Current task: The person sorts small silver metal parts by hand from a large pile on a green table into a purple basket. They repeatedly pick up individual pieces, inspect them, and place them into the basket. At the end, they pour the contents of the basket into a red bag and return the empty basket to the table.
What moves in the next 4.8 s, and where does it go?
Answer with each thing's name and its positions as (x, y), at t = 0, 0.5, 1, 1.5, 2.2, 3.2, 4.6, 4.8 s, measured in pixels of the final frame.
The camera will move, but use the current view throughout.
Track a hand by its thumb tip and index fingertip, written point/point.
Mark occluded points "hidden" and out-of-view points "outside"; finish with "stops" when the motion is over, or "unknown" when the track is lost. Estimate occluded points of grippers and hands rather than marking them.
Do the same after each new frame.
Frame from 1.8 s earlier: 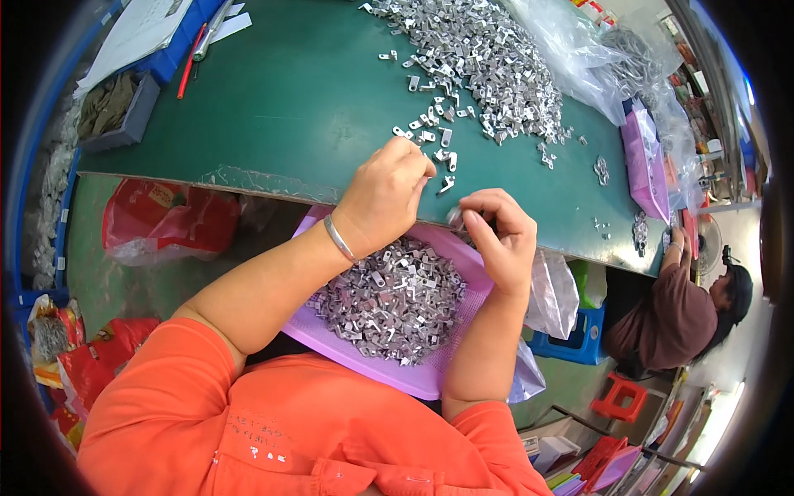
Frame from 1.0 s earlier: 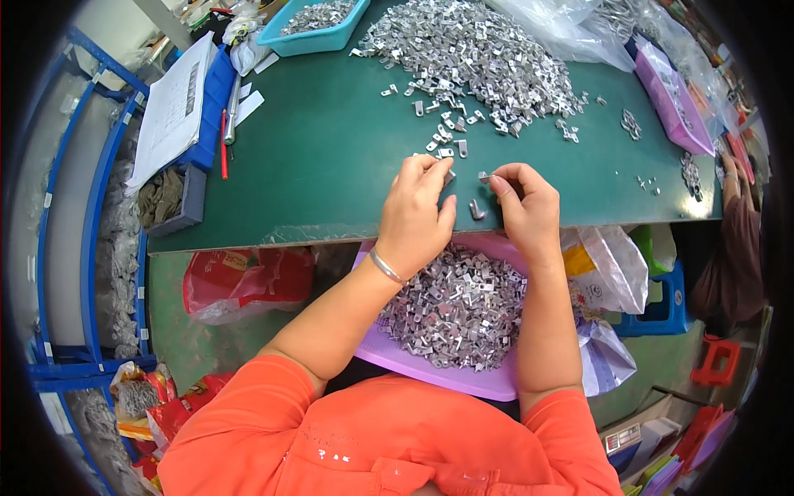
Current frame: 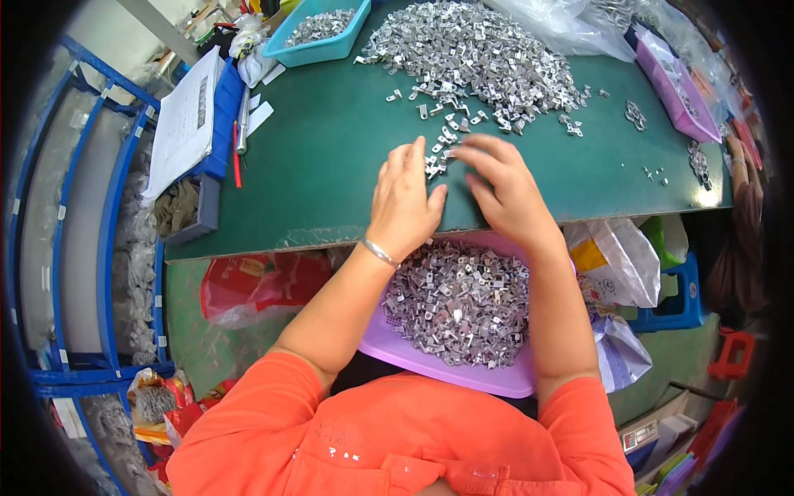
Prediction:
small silver metal bracket: hidden hidden hidden (429, 185) (440, 210) hidden hidden hidden
left hand: (435, 182)/(423, 142) (435, 188)/(437, 175) (431, 191)/(434, 171) (420, 181)/(426, 172) (450, 213)/(443, 188) (451, 212)/(448, 198) (443, 191)/(441, 168) (444, 195)/(438, 179)
right hand: (471, 180)/(458, 162) (487, 186)/(483, 169) (472, 197)/(469, 179) (463, 201)/(463, 195) (467, 202)/(458, 187) (472, 206)/(473, 195) (496, 180)/(496, 171) (482, 197)/(476, 187)

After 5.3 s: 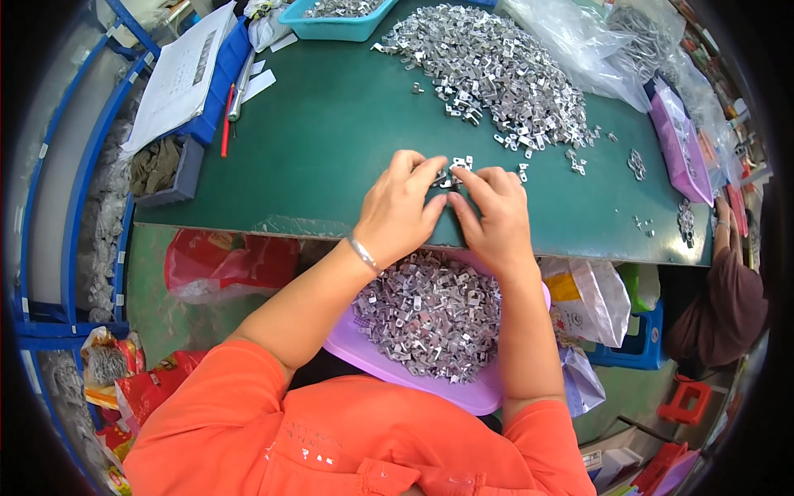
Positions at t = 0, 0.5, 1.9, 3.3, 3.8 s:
left hand: (434, 193)/(440, 167) (445, 187)/(446, 168) (490, 192)/(489, 186) (448, 132)/(452, 99) (410, 195)/(420, 180)
right hand: (460, 199)/(459, 180) (473, 185)/(478, 180) (519, 188)/(520, 176) (534, 141)/(553, 121) (524, 194)/(519, 179)

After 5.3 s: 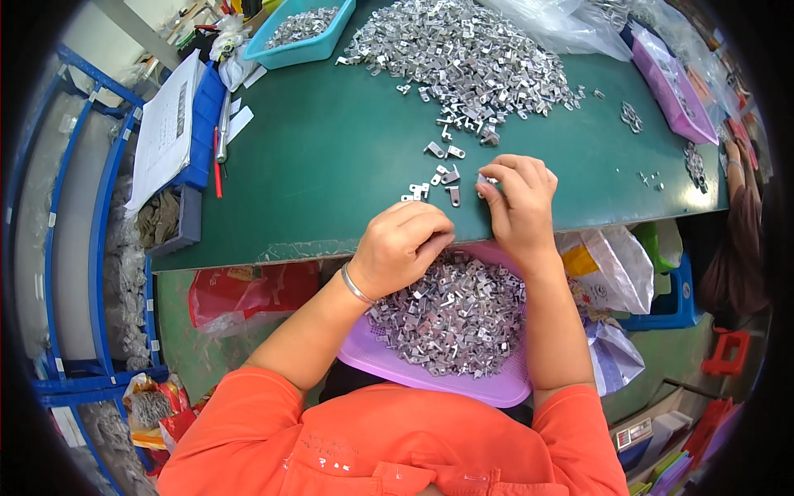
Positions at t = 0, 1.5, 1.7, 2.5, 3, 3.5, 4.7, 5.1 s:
small silver metal bracket: hidden (464, 188) (461, 190) (427, 198) (418, 201) hidden hidden hidden
small silver metal bracket: hidden hidden hidden hidden hidden hidden (424, 205) (441, 247)
left hand: (450, 236)/(448, 225) (460, 194)/(460, 179) (453, 195)/(456, 180) (415, 197)/(414, 186) (407, 208)/(411, 203) (404, 265)/(434, 260) (421, 215)/(418, 193) (435, 238)/(441, 222)
right hand: (480, 191)/(486, 178) (501, 194)/(503, 186) (504, 199)/(500, 190) (472, 191)/(466, 180) (477, 188)/(473, 174) (481, 245)/(450, 239) (497, 197)/(496, 176) (500, 195)/(505, 180)

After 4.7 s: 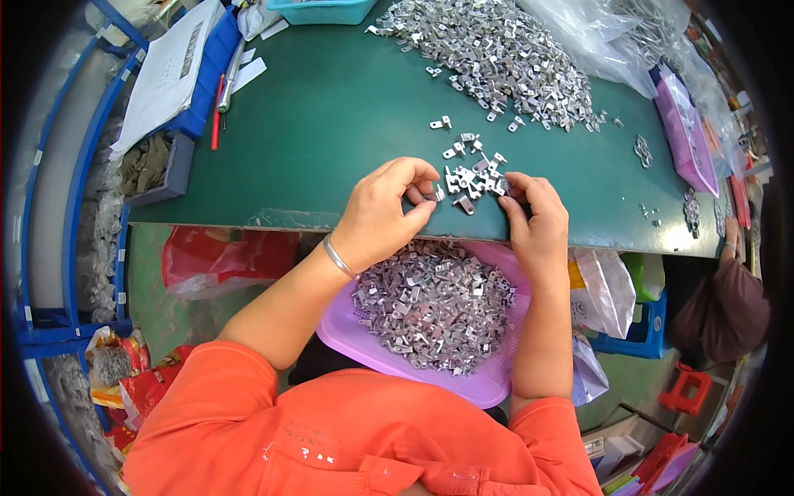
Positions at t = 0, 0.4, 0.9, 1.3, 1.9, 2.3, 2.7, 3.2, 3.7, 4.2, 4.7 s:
small silver metal bracket: (437, 193) (447, 239) hidden hidden hidden hidden hidden hidden hidden hidden hidden
small silver metal bracket: (501, 187) (511, 187) (502, 238) hidden hidden hidden hidden hidden hidden hidden hidden
small silver metal bracket: hidden hidden hidden hidden hidden hidden hidden hidden (492, 165) (496, 227) (489, 246)
left hand: (431, 203)/(433, 180) (442, 230)/(451, 214) (446, 244)/(448, 241) (467, 203)/(467, 170) (461, 196)/(464, 181) (459, 195)/(465, 182) (466, 195)/(471, 169) (445, 198)/(441, 183) (441, 200)/(448, 184) (420, 187)/(431, 183) (432, 191)/(439, 168)
right hand: (507, 200)/(512, 179) (511, 199)/(520, 185) (510, 228)/(512, 214) (500, 229)/(501, 218) (487, 212)/(492, 200) (484, 215)/(489, 198) (497, 206)/(499, 189) (498, 196)/(501, 188) (487, 182)/(488, 169) (496, 207)/(501, 203) (493, 207)/(491, 192)

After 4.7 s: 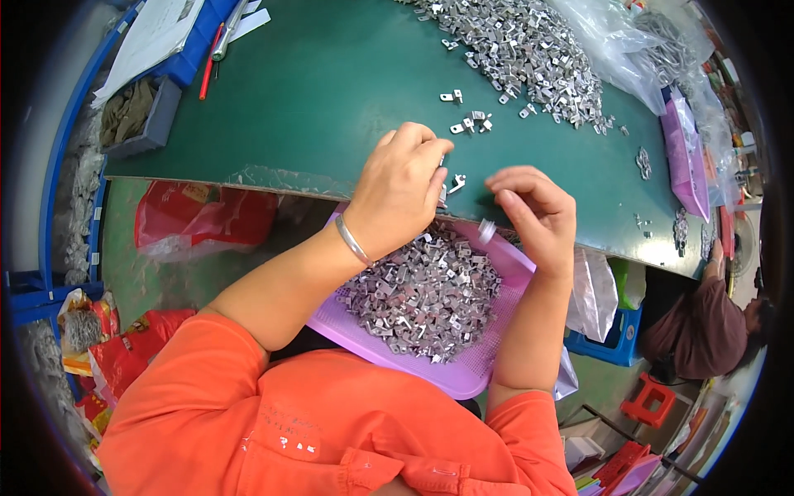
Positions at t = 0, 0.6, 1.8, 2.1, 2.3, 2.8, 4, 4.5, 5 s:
small silver metal bracket: hidden hidden (444, 158) (444, 172) (443, 181) hidden hidden hidden hidden
left hand: (432, 165)/(443, 141) (429, 172)/(438, 159) (435, 164)/(443, 147) (428, 173)/(437, 149) (424, 181)/(430, 157) (421, 221)/(433, 222) (458, 175)/(463, 161) (441, 196)/(454, 174) (435, 176)/(444, 146)
right hand: (495, 190)/(494, 174) (455, 204)/(456, 175) (497, 218)/(495, 205) (462, 181)/(465, 163) (456, 223)/(462, 211) (489, 84)/(493, 57) (481, 196)/(488, 188) (501, 169)/(508, 167) (494, 185)/(500, 168)

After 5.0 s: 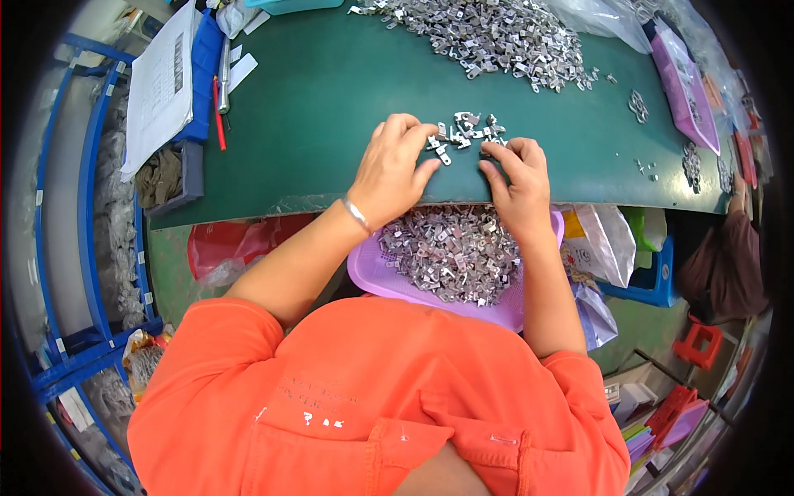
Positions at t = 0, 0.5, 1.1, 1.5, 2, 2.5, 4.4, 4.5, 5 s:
small silver metal bracket: hidden hidden hidden hidden hidden hidden (465, 119) (465, 118) (439, 133)
left hand: (436, 168)/(438, 143) (434, 164)/(436, 156) (441, 149)/(449, 137) (442, 157)/(445, 142) (438, 155)/(441, 143) (432, 210)/(438, 207) (444, 171)/(455, 151) (459, 130)/(468, 108) (441, 142)/(442, 137)
right hand: (489, 164)/(490, 149) (473, 181)/(474, 167) (470, 154)/(472, 142) (494, 163)/(491, 164) (481, 168)/(479, 165) (498, 175)/(497, 176) (484, 148)/(487, 131) (481, 133)/(484, 117) (474, 161)/(471, 148)

